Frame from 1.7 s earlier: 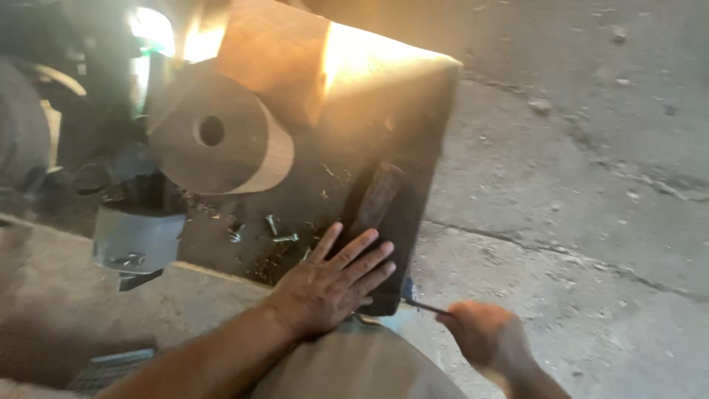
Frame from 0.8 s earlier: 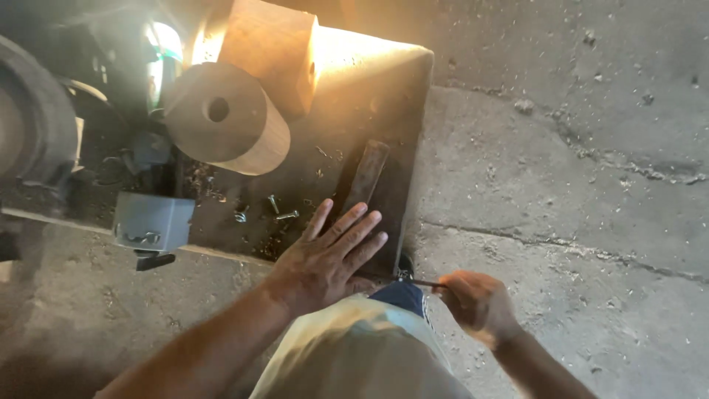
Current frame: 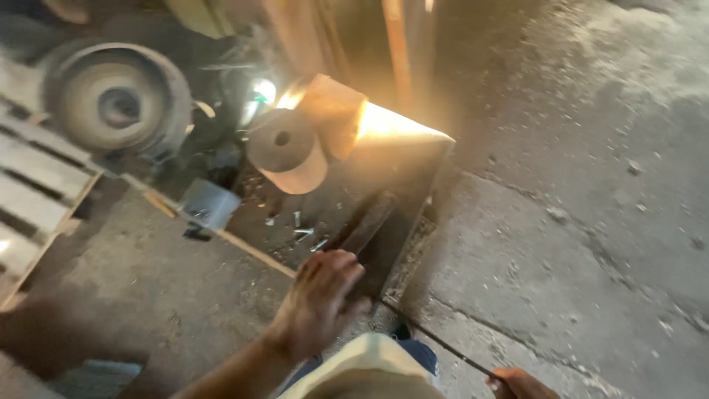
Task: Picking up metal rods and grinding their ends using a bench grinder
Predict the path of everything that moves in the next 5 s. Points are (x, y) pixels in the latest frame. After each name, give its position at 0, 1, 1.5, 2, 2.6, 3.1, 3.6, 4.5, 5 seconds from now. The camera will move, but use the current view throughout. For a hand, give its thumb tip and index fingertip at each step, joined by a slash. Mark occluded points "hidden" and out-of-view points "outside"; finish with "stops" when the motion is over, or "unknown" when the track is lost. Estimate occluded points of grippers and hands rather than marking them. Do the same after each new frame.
thin dark metal rod: (434, 338) (16, 383) (46, 247) (46, 174) (65, 168) (82, 159) (83, 156) (81, 152) (87, 154)
black switch lever: (197, 235) (197, 235) (197, 235) (196, 234) (132, 211) stops
left hand: (366, 300)/(359, 272) outside outside (4, 172)/(4, 166) (37, 165)/(26, 153) (51, 159)/(45, 149) (54, 153)/(43, 152) (53, 147)/(35, 147) (52, 144)/(31, 152)

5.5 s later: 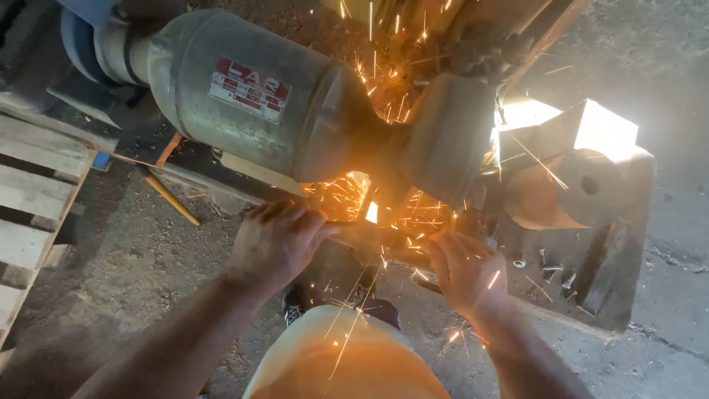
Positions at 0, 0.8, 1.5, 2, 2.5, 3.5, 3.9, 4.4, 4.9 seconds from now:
thin dark metal rod: (388, 231) (386, 231) (390, 247) (313, 338) (318, 346) (630, 339) (645, 332) (624, 327) (614, 326)
black switch lever: (430, 285) (430, 285) (430, 285) (440, 291) (447, 295) (440, 290) stops
left hand: (332, 225)/(310, 235) (324, 224)/(308, 236) (328, 243)/(318, 233) (255, 322)/(227, 313) (228, 342)/(222, 338) (610, 340)/(600, 336) (622, 327)/(617, 327) (659, 297)/(670, 278) (662, 299)/(670, 274)
right hand: (424, 242)/(430, 248) (426, 244)/(436, 250) (430, 261)/(434, 262) (442, 292)/(448, 318) (436, 287)/(440, 301) (653, 354)/(650, 346) (660, 337)/(653, 334) (654, 337)/(651, 332) (634, 326)/(644, 330)

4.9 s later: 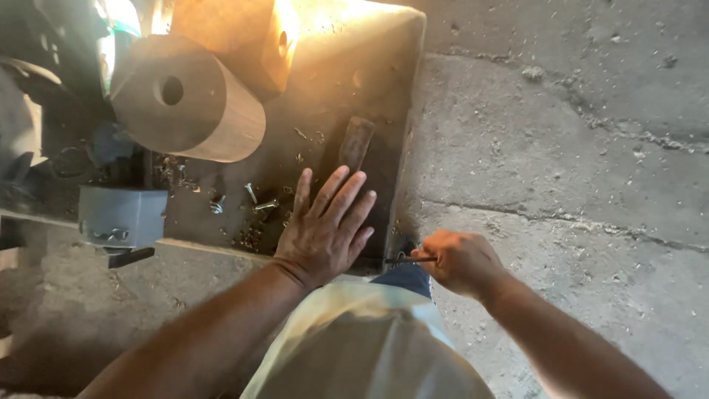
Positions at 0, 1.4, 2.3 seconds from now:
left hand: (373, 227)/(376, 192) (381, 223)/(385, 183) (382, 244)/(388, 213)
right hand: (417, 258)/(432, 259) (396, 207)/(399, 231) (500, 378)/(502, 363)

